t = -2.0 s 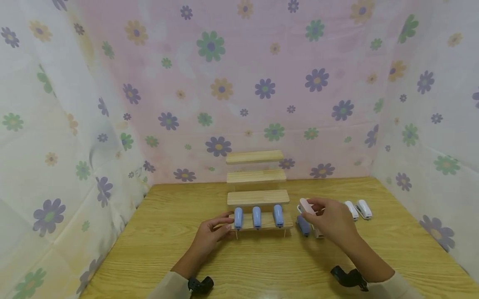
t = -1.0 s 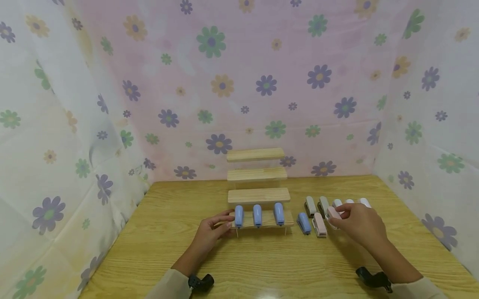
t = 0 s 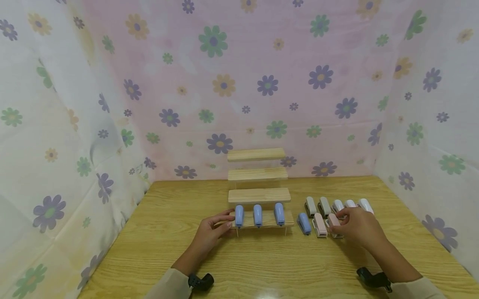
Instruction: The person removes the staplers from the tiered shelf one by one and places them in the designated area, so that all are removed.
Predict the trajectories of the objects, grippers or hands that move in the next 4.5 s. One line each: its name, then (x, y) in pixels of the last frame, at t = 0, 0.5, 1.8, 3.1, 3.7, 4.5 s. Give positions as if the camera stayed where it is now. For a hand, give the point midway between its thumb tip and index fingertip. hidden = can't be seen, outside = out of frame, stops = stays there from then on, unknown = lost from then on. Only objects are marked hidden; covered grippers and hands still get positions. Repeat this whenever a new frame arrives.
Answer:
right hand: (337, 224) (339, 225) (331, 217) (283, 206) stops

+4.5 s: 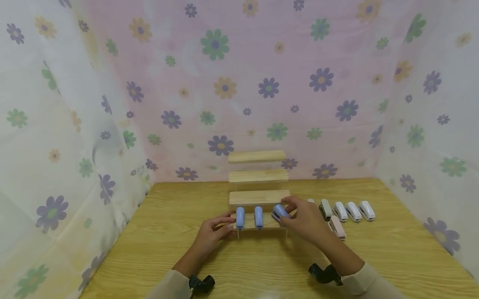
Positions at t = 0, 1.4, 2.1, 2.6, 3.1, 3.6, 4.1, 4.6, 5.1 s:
blue mini stapler: (281, 213) (327, 213) (352, 220) (353, 226) stops
right hand: (286, 211) (331, 213) (356, 220) (358, 225) (356, 228) (356, 227) (352, 217) (321, 209) (294, 209)

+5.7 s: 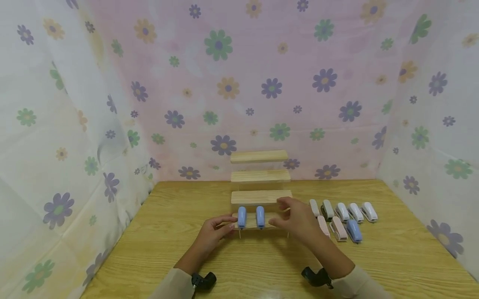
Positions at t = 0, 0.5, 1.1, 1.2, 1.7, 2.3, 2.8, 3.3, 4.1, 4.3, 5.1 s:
blue mini stapler: (260, 217) (260, 217) (260, 216) (260, 216) (261, 215) (263, 215) (275, 214) (294, 215) (338, 219) (348, 219) (369, 226)
right hand: (277, 211) (269, 217) (264, 218) (264, 218) (264, 217) (269, 220) (282, 219) (302, 219) (347, 224) (356, 224) (377, 227)

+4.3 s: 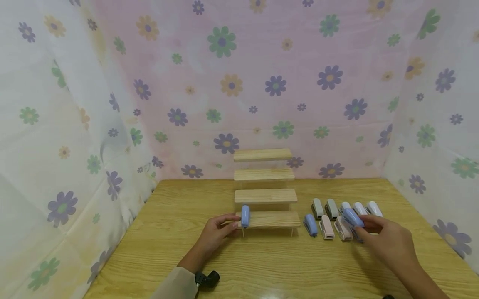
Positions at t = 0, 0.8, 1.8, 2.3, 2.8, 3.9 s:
blue mini stapler: (353, 218) (375, 225) (374, 231) stops
right hand: (361, 223) (382, 227) (382, 236) (381, 238) (383, 229) (317, 204)

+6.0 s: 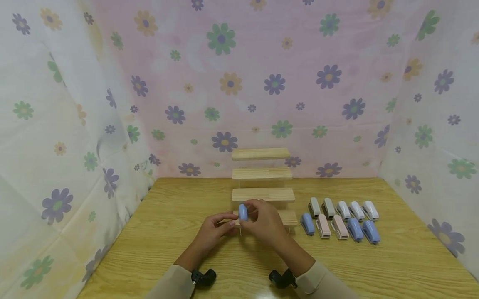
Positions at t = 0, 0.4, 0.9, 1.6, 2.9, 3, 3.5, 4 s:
blue mini stapler: (243, 213) (244, 214) (247, 215) (262, 214) (333, 207) (342, 208) (377, 216) (384, 224)
right hand: (246, 213) (246, 213) (250, 216) (268, 215) (340, 209) (348, 211) (385, 216) (393, 224)

